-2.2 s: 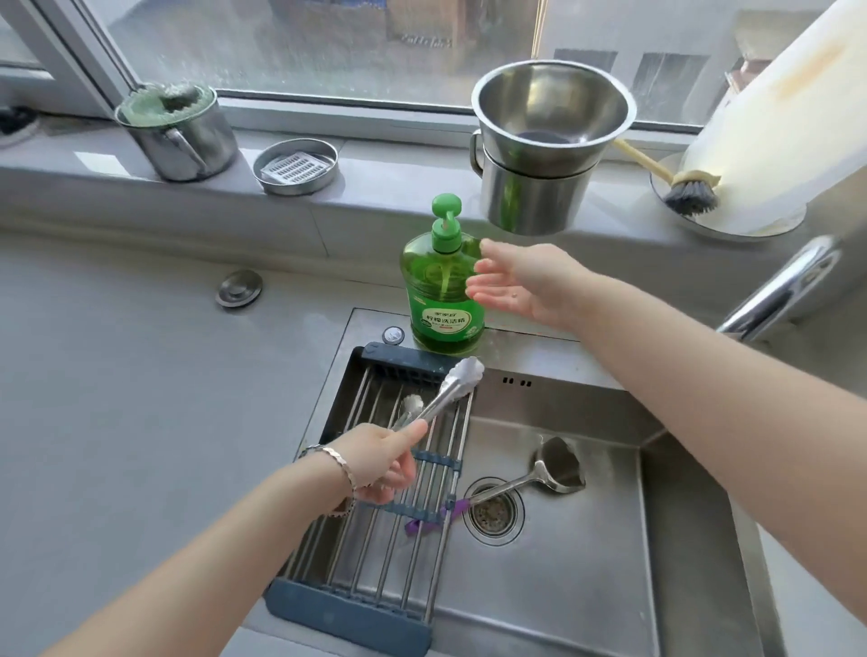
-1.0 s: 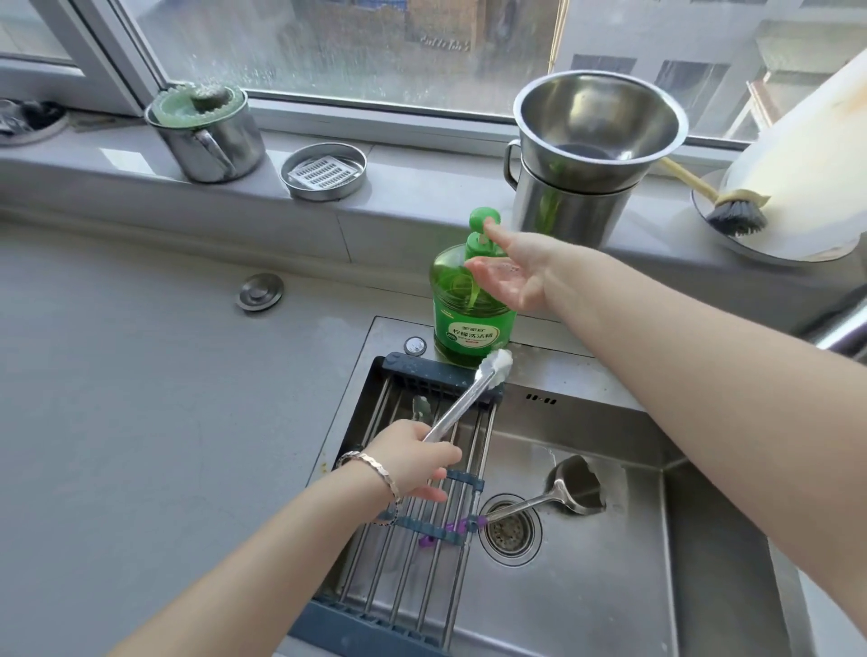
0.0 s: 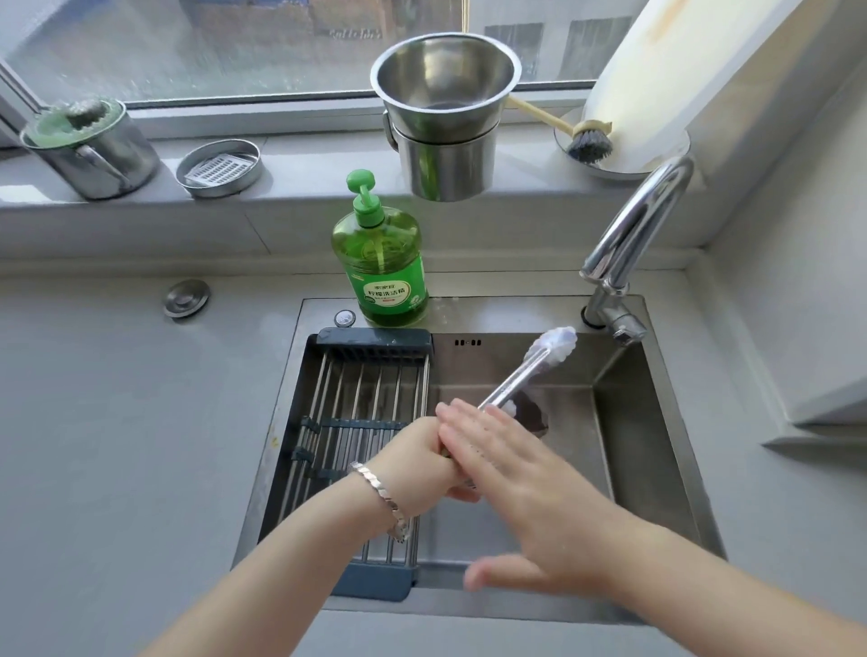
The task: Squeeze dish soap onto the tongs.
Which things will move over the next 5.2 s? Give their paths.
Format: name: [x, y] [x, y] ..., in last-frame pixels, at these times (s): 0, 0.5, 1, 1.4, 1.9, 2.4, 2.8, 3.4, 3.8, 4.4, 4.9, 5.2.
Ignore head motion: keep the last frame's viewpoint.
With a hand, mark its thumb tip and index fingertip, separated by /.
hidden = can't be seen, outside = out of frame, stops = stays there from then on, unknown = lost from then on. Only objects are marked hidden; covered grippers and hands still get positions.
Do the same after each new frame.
metal tongs: [504, 393] [498, 423] [507, 414] [494, 424] [485, 417] [468, 442] [501, 432] [467, 428] [472, 431] [467, 430] [494, 443] [484, 445]
left hand: [482, 465]/[505, 462] [477, 494]/[474, 482] [471, 479]/[509, 465] [469, 496]/[477, 483] [480, 516]/[501, 493] [445, 515]/[449, 478] [456, 497]/[465, 458] [492, 456]/[506, 481] [481, 482]/[504, 481] [477, 452]/[491, 482] [470, 464]/[446, 483] [458, 468]/[430, 487]
right hand: [439, 532]/[439, 419] [482, 456]/[493, 389] [453, 525]/[451, 430] [488, 438]/[509, 369] [461, 532]/[463, 423] [526, 436]/[515, 434] [496, 410]/[493, 409] [551, 411]/[556, 371] [550, 456]/[509, 401] [543, 464]/[499, 428] [542, 456]/[532, 452] [530, 464]/[526, 487]

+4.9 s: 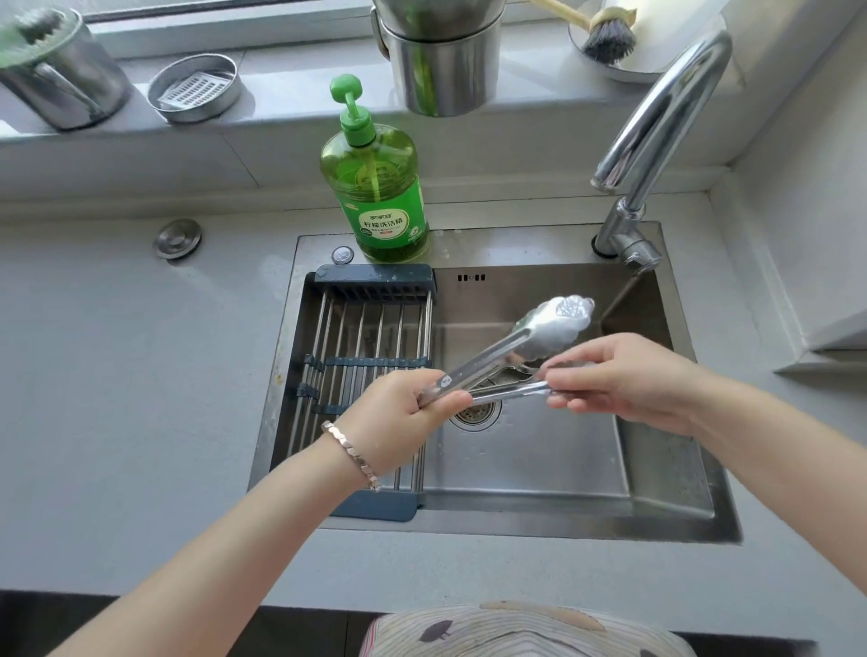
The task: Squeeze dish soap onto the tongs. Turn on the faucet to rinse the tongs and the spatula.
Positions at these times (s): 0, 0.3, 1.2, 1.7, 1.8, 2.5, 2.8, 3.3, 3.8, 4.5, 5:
metal tongs: [494, 368] [483, 370] [456, 367] [451, 364] [441, 365] [470, 377] [465, 373] [495, 311] [547, 280] [558, 271] [546, 288]
left hand: [469, 389]/[445, 409] [457, 393]/[430, 414] [433, 391]/[424, 424] [421, 379]/[401, 414] [413, 381]/[393, 413] [433, 384]/[422, 416] [437, 384]/[430, 417] [509, 345]/[510, 364] [532, 283]/[541, 291] [547, 281]/[550, 277] [545, 294]/[547, 348]
right hand: [544, 380]/[534, 378] [531, 388]/[526, 410] [530, 455]/[510, 398] [525, 424]/[507, 382] [538, 410]/[521, 370] [510, 403]/[522, 422] [531, 417]/[525, 421] [638, 283]/[631, 311] [625, 260]/[617, 278] [597, 256]/[577, 286] [546, 259]/[520, 283]

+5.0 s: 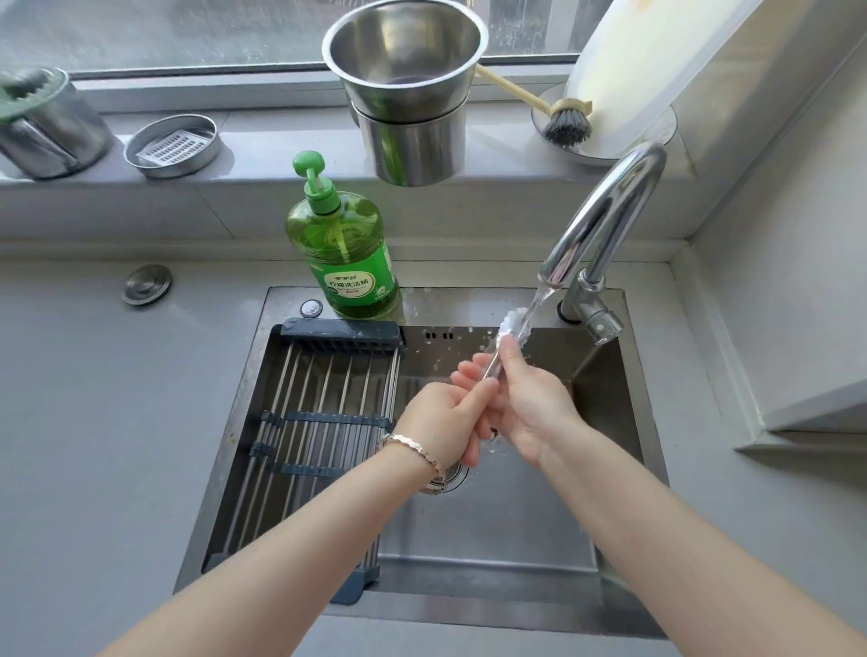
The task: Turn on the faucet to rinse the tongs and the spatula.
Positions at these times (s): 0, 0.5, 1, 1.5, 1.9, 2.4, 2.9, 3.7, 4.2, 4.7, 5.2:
metal tongs: [493, 368] [474, 402] [539, 360] [498, 362] [430, 382] [518, 388] [500, 360] [458, 401] [496, 367] [449, 410] [422, 422]
left hand: [492, 375]/[490, 433] [477, 422]/[482, 464] [535, 372]/[539, 390] [491, 370]/[503, 359] [421, 388]/[417, 404] [478, 387]/[498, 401] [503, 360]/[486, 408] [456, 401]/[439, 450] [503, 362]/[503, 396] [439, 416]/[444, 436] [433, 430]/[434, 437]
right hand: [495, 337]/[469, 360] [496, 327]/[473, 356] [546, 342]/[536, 336] [527, 333]/[521, 333] [487, 365]/[479, 363] [514, 333]/[492, 366] [490, 313]/[485, 348] [497, 337]/[466, 350] [499, 344]/[503, 333] [506, 422]/[502, 425] [467, 428]/[461, 429]

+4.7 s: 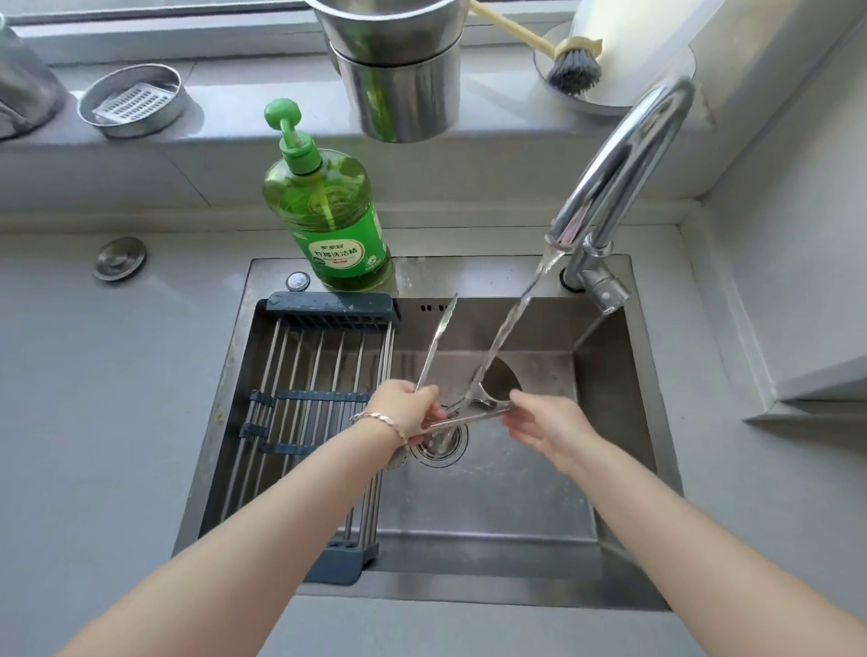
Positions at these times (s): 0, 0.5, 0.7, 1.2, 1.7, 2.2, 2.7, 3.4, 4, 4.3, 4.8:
metal tongs: [447, 386] [419, 398] [413, 401] [424, 422] [390, 404] [349, 383] [299, 357] [272, 433] [247, 504] [257, 575] [262, 512]
metal spatula with purple handle: [454, 410] [454, 410] [445, 410] [496, 421] [516, 403] [534, 414] [509, 397] [454, 393] [416, 420] [400, 444] [404, 451]
left hand: [436, 393]/[442, 414] [431, 406]/[431, 414] [420, 411]/[419, 415] [423, 407]/[442, 399] [430, 401]/[420, 416] [516, 358]/[494, 360] [482, 405]/[420, 384] [404, 421]/[384, 422] [376, 459]/[358, 465] [362, 494]/[359, 499] [362, 485]/[352, 509]
right hand: [507, 397]/[502, 400] [465, 403]/[459, 404] [451, 396]/[447, 401] [522, 381]/[518, 385] [581, 370]/[582, 376] [562, 426]/[544, 413] [550, 394]/[540, 392] [421, 408]/[432, 384] [467, 388]/[466, 376] [475, 390]/[447, 402] [467, 366]/[479, 354]

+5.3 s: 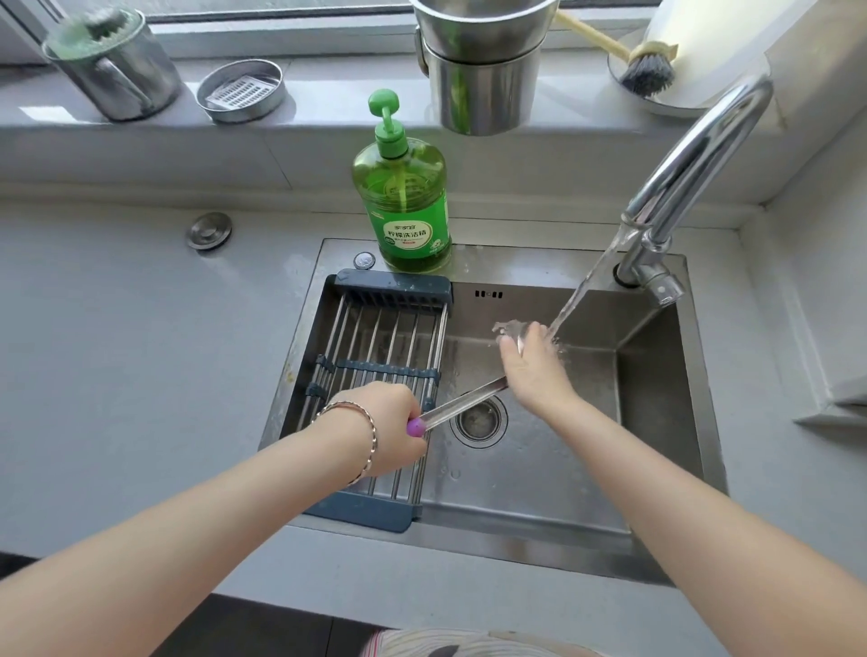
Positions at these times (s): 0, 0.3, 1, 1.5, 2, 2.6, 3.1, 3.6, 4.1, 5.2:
metal tongs: [349, 396] [352, 368] [305, 403] [483, 379] hidden hidden [457, 292] [523, 345] [572, 336] [596, 283]
metal spatula with purple handle: [454, 408] [457, 413] [446, 413] [524, 381] [575, 325] [531, 347] [581, 389] [564, 383] [573, 350] [557, 344]
left hand: [418, 419]/[400, 443] [409, 405]/[411, 408] [425, 413]/[398, 416] [507, 400]/[471, 407] [547, 345]/[523, 360] [505, 379]/[491, 348] [542, 356]/[541, 327] [568, 367]/[567, 312] [600, 333]/[610, 319] [613, 276]/[617, 277]
right hand: [506, 333]/[525, 325] [553, 378]/[545, 375] [503, 404]/[517, 366] [580, 358]/[562, 357] [601, 308]/[594, 298] [601, 313]/[573, 327] [602, 397]/[622, 390] [565, 397]/[569, 379] [592, 427]/[586, 426] [656, 355]/[651, 343]

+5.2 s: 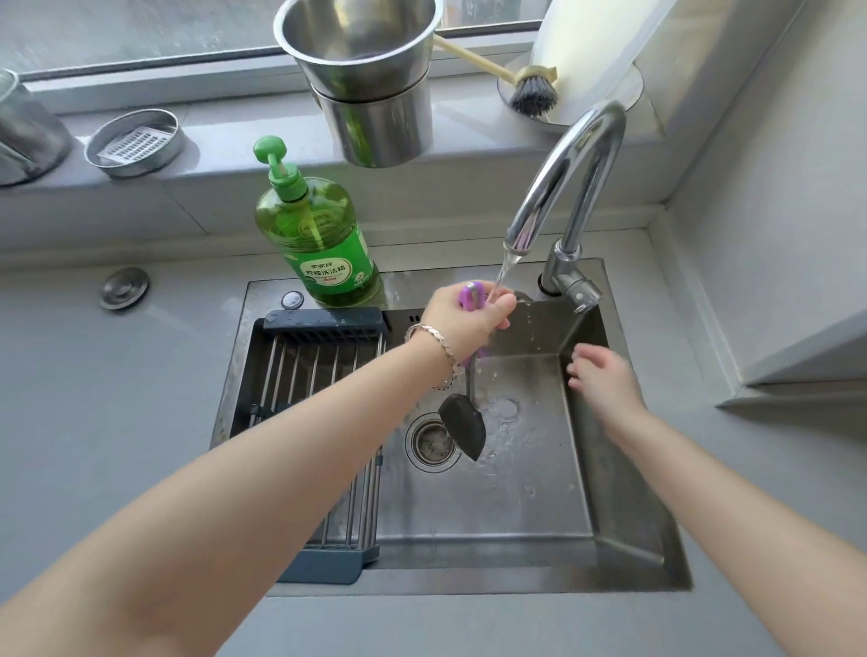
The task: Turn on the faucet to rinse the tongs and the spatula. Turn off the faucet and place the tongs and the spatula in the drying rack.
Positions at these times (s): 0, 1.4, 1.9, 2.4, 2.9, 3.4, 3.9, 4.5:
metal tongs: [499, 306] [443, 402] [404, 418] [355, 428] [302, 423] [297, 463] stops
metal spatula with purple handle: [470, 371] [504, 456] [515, 443] [482, 446] [418, 442] [398, 461] [315, 442] [318, 449]
left hand: [512, 297]/[517, 298] [466, 416]/[463, 432] [411, 441]/[400, 401] [361, 467]/[353, 416] [299, 467]/[322, 427] [275, 449]/[287, 410] [261, 462]/[267, 420] [251, 458]/[266, 422]
right hand: [577, 362]/[574, 350] [497, 472]/[497, 472] [549, 481]/[545, 459] [510, 489]/[503, 483] [423, 500]/[431, 456] [391, 509]/[404, 468] [304, 472]/[321, 452] [317, 474]/[338, 458]

